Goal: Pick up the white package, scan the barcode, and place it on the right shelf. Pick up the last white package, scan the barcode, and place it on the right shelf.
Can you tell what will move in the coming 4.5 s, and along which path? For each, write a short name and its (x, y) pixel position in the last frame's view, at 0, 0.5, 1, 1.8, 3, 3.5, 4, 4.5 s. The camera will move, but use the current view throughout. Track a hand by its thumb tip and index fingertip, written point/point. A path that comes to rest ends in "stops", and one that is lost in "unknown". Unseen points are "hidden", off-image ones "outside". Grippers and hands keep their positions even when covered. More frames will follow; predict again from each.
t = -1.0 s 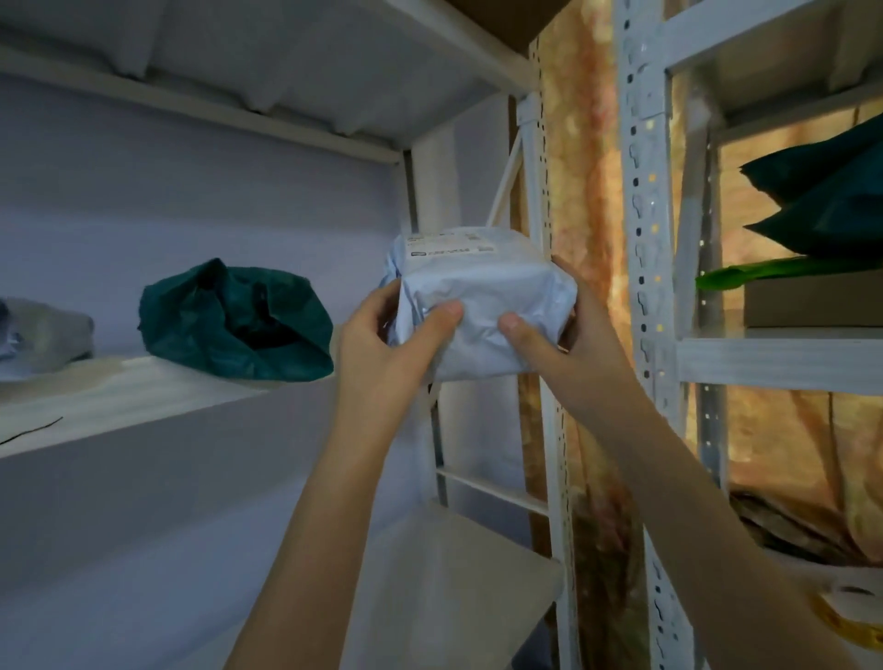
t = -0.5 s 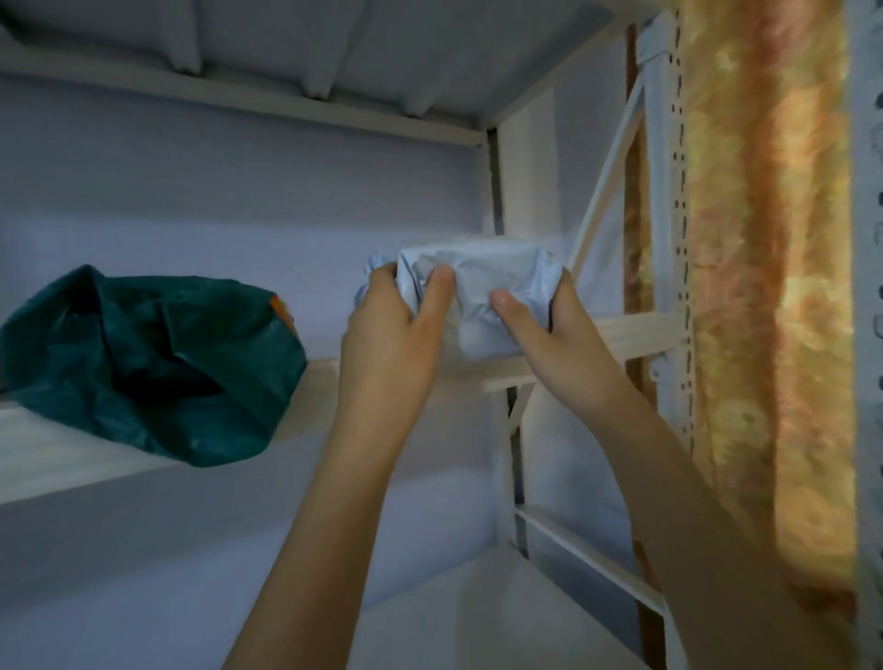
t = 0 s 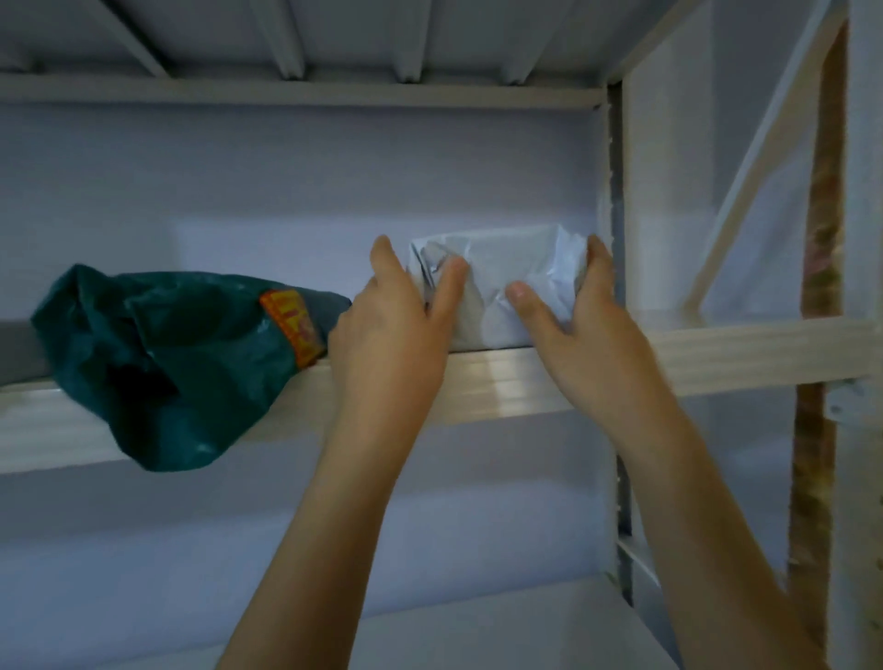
boxy white package: (494, 287) (448, 292) stops
left hand: (454, 254)/(395, 244) outside/(231, 659) outside outside outside outside outside outside
right hand: (513, 280)/(577, 227) (301, 631)/(315, 607) outside outside outside outside outside outside

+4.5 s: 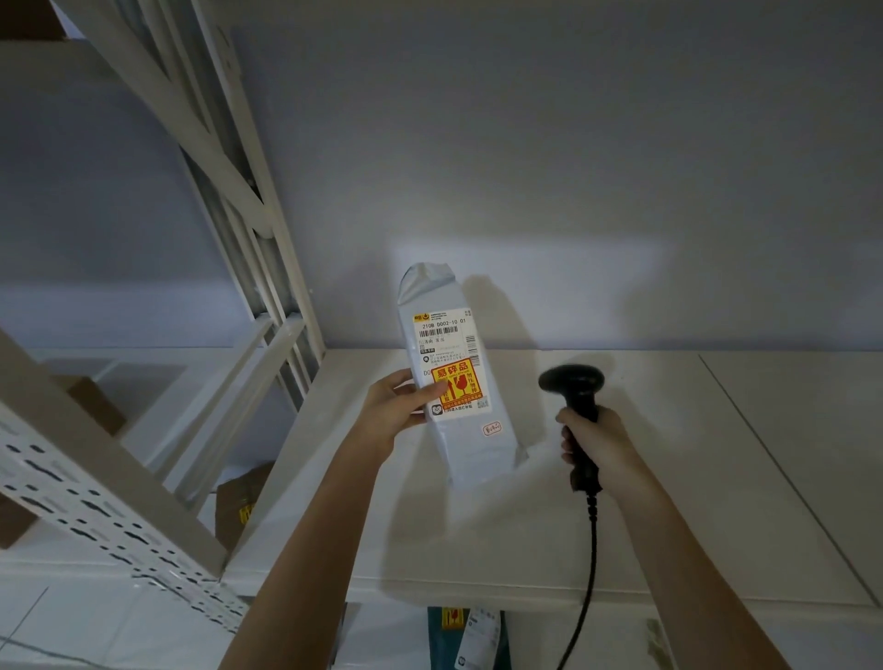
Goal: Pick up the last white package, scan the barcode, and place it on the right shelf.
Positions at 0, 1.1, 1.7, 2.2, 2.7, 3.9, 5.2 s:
long white package with orange sticker: (455, 376) (456, 377) (447, 401) (468, 400) (774, 540) hidden hidden
black barcode scanner: (579, 417) (542, 386) (557, 436) (563, 454) (563, 454) hidden hidden
left hand: (447, 390)/(437, 373) (452, 392)/(435, 376) (443, 402)/(435, 401) (451, 388)/(439, 403) (802, 600)/(748, 521) unknown
right hand: (558, 420)/(558, 421) (518, 387)/(529, 392) (534, 423)/(534, 437) (563, 427)/(556, 374) outside unknown

